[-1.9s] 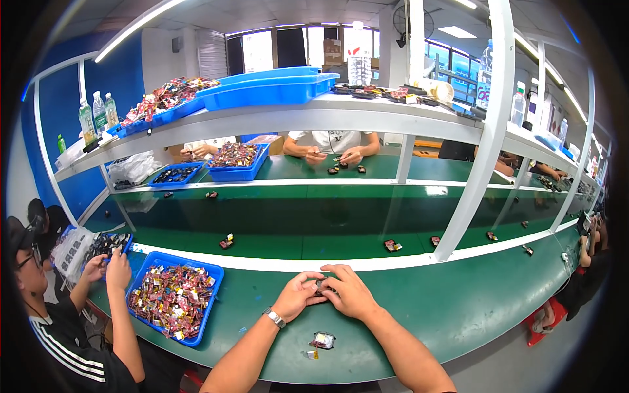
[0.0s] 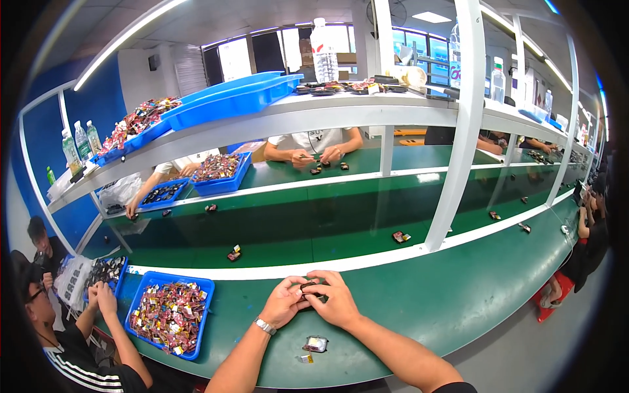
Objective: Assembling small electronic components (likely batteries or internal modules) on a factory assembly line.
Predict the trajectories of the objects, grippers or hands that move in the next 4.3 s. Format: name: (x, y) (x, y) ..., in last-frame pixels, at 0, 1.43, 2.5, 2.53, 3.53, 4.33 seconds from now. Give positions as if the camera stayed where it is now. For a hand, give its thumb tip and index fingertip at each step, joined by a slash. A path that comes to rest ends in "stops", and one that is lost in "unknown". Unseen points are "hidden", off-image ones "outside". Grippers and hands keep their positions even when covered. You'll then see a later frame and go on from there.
small black module with wired battery: (309, 288) (308, 289) (328, 260) (330, 255) (359, 245) (359, 245)
small black module with wired battery: (234, 253) (234, 253) (234, 253) (234, 253) (272, 277) (294, 284)
left hand: (301, 290)/(304, 283) (304, 289)/(307, 279) (294, 277)/(295, 266) (290, 277)/(292, 267) (295, 275)/(297, 268) (297, 282)/(302, 272)
right hand: (309, 297)/(305, 289) (313, 292)/(310, 285) (321, 265)/(321, 255) (321, 261)/(323, 252) (305, 276)/(313, 256) (311, 288)/(305, 280)

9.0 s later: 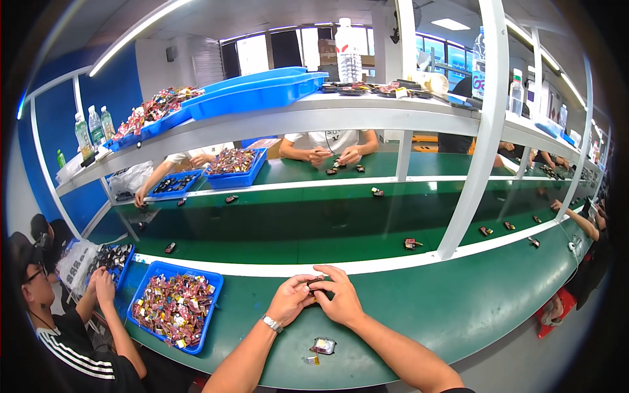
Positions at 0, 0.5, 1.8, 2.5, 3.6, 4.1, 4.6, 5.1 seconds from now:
small black module with wired battery: (316, 286) (312, 285) (312, 284) (371, 245) stops
small black module with wired battery: (534, 242) (534, 242) (534, 242) (534, 242) (526, 243) (465, 290) (295, 304) (303, 300)
left hand: (308, 286)/(312, 278) (310, 284)/(314, 275) (309, 282)/(312, 273) (296, 278)/(299, 280) (306, 300)/(307, 300) (325, 292)/(325, 292) (305, 281)/(306, 279) (307, 289)/(306, 284)
right hand: (318, 291)/(312, 285) (320, 286)/(318, 281) (315, 292)/(314, 279) (359, 271)/(363, 263) (533, 249)/(536, 248) (477, 294)/(477, 292) (322, 299)/(320, 296) (321, 297)/(316, 292)

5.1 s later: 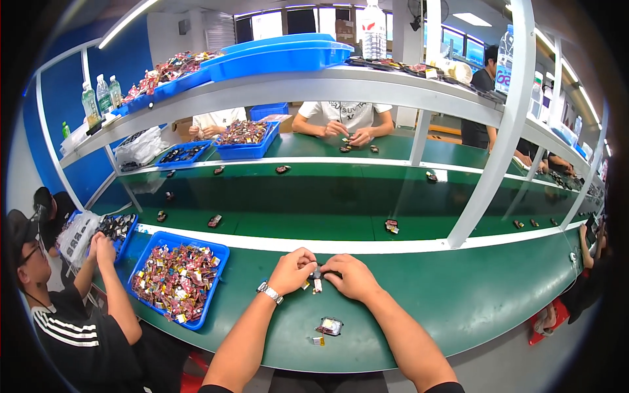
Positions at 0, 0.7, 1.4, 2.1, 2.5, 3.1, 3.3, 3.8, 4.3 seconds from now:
small black module with wired battery: (316, 277) (316, 270) (325, 272) (325, 274) (326, 269) (327, 265) stops

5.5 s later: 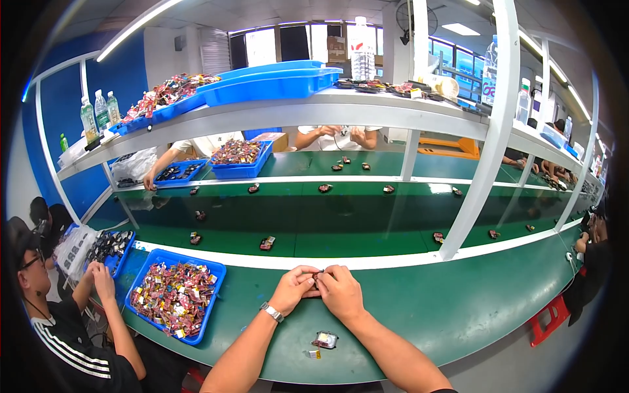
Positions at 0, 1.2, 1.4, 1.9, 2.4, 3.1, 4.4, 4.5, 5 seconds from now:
small black module with wired battery: (317, 279) (364, 240) (371, 240) (391, 240) stops
small black module with wired battery: (266, 243) (266, 243) (266, 243) (272, 254) (309, 271) (316, 278) (323, 283) (325, 284) (329, 286)
left hand: (313, 279)/(318, 273) (320, 275)/(315, 284) (324, 285)/(317, 292) (332, 299)/(326, 301) (353, 308)/(343, 312) (321, 277)/(316, 280) (318, 279)/(325, 270) (319, 279)/(325, 271) (321, 285)/(327, 272)
right hand: (321, 281)/(321, 278) (358, 235)/(362, 232) (343, 234)/(353, 229) (304, 254)/(313, 237) (342, 277)/(346, 262) (335, 285)/(331, 265) (331, 285)/(329, 281) stops

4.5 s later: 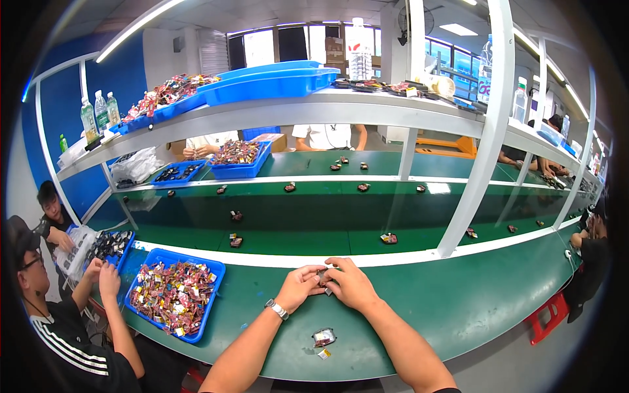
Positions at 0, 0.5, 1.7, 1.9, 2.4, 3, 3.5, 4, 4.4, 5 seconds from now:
small black module with wired battery: (323, 278) (325, 280) (323, 279) (323, 279) (321, 278) (321, 276) (321, 280) (320, 280) (325, 278) (349, 263)
left hand: (318, 277)/(324, 268) (320, 282)/(326, 270) (317, 279)/(323, 271) (317, 279)/(322, 271) (314, 278)/(320, 269) (314, 277)/(319, 268) (314, 277)/(320, 268) (316, 277)/(322, 269) (317, 275)/(321, 270) (319, 321)/(319, 317)
right hand: (329, 284)/(328, 280) (327, 282)/(327, 279) (322, 284)/(320, 280) (322, 284)/(319, 279) (324, 284)/(319, 279) (321, 283)/(318, 277) (325, 279)/(324, 275) (322, 280)/(323, 275) (324, 279)/(324, 272) (347, 258)/(350, 255)

